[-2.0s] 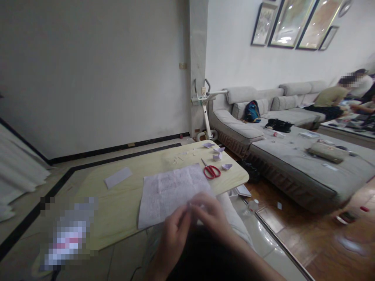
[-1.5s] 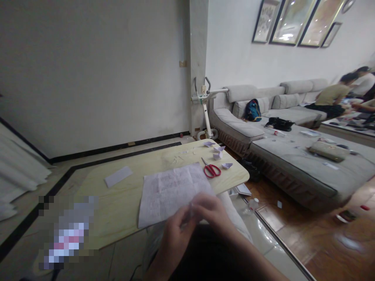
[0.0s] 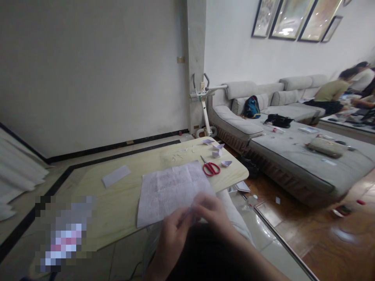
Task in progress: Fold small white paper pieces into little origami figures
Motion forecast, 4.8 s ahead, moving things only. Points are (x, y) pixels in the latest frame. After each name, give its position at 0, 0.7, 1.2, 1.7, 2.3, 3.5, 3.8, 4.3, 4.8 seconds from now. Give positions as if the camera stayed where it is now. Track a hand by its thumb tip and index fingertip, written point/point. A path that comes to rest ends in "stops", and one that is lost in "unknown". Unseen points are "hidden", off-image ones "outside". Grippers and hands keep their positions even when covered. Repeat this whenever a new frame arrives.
small folded white paper piece: (191, 212) (192, 213) (191, 215) (189, 217) (183, 225) (186, 218) (188, 216) (187, 210) (187, 208)
left hand: (194, 209)/(199, 214) (193, 210)/(197, 222) (188, 212)/(190, 224) unknown
right hand: (191, 205)/(196, 211) (192, 201)/(197, 209) (189, 207)/(195, 214) (188, 210)/(193, 220) (185, 219)/(190, 230) (189, 215)/(193, 223) (193, 211)/(198, 219) (189, 208)/(185, 202) (189, 207)/(193, 206)

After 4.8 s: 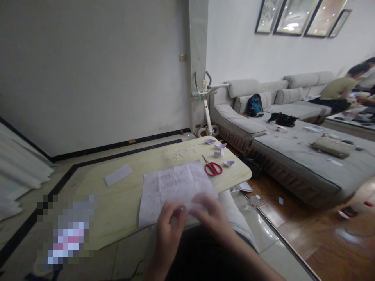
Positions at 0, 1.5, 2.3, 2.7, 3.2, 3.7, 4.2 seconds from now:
small folded white paper piece: (189, 208) (191, 213) (192, 210) (192, 210) (193, 218) (192, 220) (189, 225)
left hand: (184, 207)/(185, 207) (192, 214)/(193, 217) (190, 213)/(191, 223) (190, 211)/(190, 221) (187, 211)/(189, 222) (190, 214)/(191, 226) (188, 211)/(186, 218)
right hand: (191, 208)/(194, 207) (194, 207)/(197, 210) (194, 204)/(200, 208) (192, 214)/(195, 215) (192, 211)/(200, 218) (191, 213)/(199, 219) (186, 219)/(195, 227)

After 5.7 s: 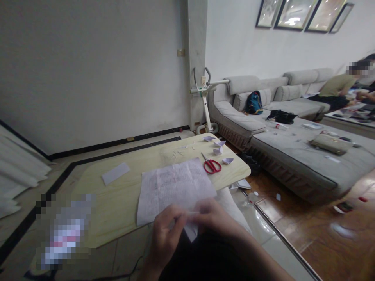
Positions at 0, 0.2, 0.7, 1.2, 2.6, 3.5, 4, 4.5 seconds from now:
small folded white paper piece: (190, 226) (192, 225) (193, 223) (194, 220) (194, 213) (192, 208) (194, 210) (194, 211)
left hand: (184, 212)/(186, 224) (189, 215)/(187, 221) (187, 211)/(186, 225) (186, 211)/(189, 220) (187, 212)/(189, 216) (188, 205)/(186, 216) (186, 207)/(184, 219) (185, 206)/(185, 219)
right hand: (187, 220)/(196, 223) (188, 218)/(198, 221) (188, 217)/(197, 220) (190, 208)/(195, 216) (193, 205)/(201, 221) (195, 210)/(193, 198) (197, 221)/(191, 206) (197, 217)/(192, 213)

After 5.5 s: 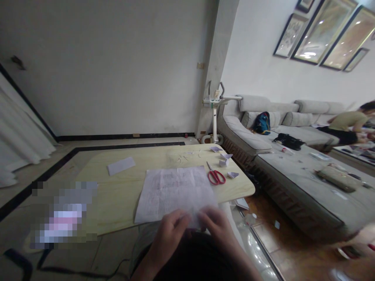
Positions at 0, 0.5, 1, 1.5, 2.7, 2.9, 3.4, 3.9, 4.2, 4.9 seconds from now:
small folded white paper piece: (194, 219) (195, 220) (195, 221) (194, 221) (193, 210) (190, 208) (191, 212) (191, 213) (191, 213) (194, 212)
left hand: (190, 214)/(192, 226) (193, 216)/(190, 229) (194, 221)/(194, 229) (187, 213)/(184, 233) (189, 210)/(194, 210) (190, 210)/(193, 210) (184, 206)/(188, 212) (185, 207)/(189, 216) (186, 205)/(189, 212) (189, 209)/(192, 210)
right hand: (198, 212)/(200, 224) (197, 216)/(199, 223) (197, 223)/(198, 215) (197, 215)/(204, 233) (196, 220)/(194, 211) (197, 218)/(193, 214) (194, 216)/(196, 213) (194, 216)/(195, 219) (195, 215)/(195, 218) (198, 212)/(197, 213)

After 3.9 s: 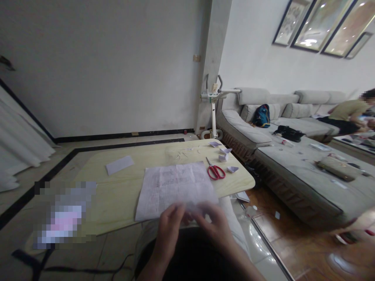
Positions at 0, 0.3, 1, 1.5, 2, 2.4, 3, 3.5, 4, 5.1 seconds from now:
left hand: (185, 203)/(189, 212) (186, 202)/(189, 208) (188, 205)/(192, 206) (188, 210)/(188, 204) (189, 210)/(192, 208) (188, 207)/(193, 207) (195, 210)/(196, 211) (193, 208)/(197, 215) (197, 210)/(200, 217) (197, 209)/(197, 213)
right hand: (194, 212)/(195, 214) (195, 211)/(195, 213) (198, 208)/(197, 209) (199, 213)/(194, 208) (199, 213)/(196, 208) (199, 208)/(200, 211) (198, 206)/(202, 216) (198, 206)/(204, 217) (199, 205)/(204, 216) (198, 202)/(200, 217)

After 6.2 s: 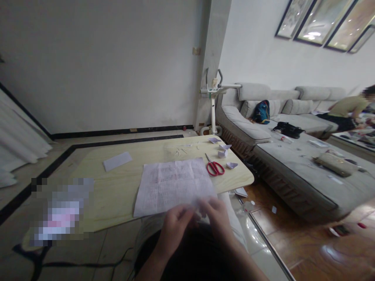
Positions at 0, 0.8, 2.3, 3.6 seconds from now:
left hand: (195, 206)/(198, 216) (197, 207)/(200, 217) (193, 207)/(193, 218) (188, 206)/(186, 226)
right hand: (199, 197)/(201, 211) (197, 200)/(201, 212) (192, 206)/(194, 213) (201, 198)/(199, 217)

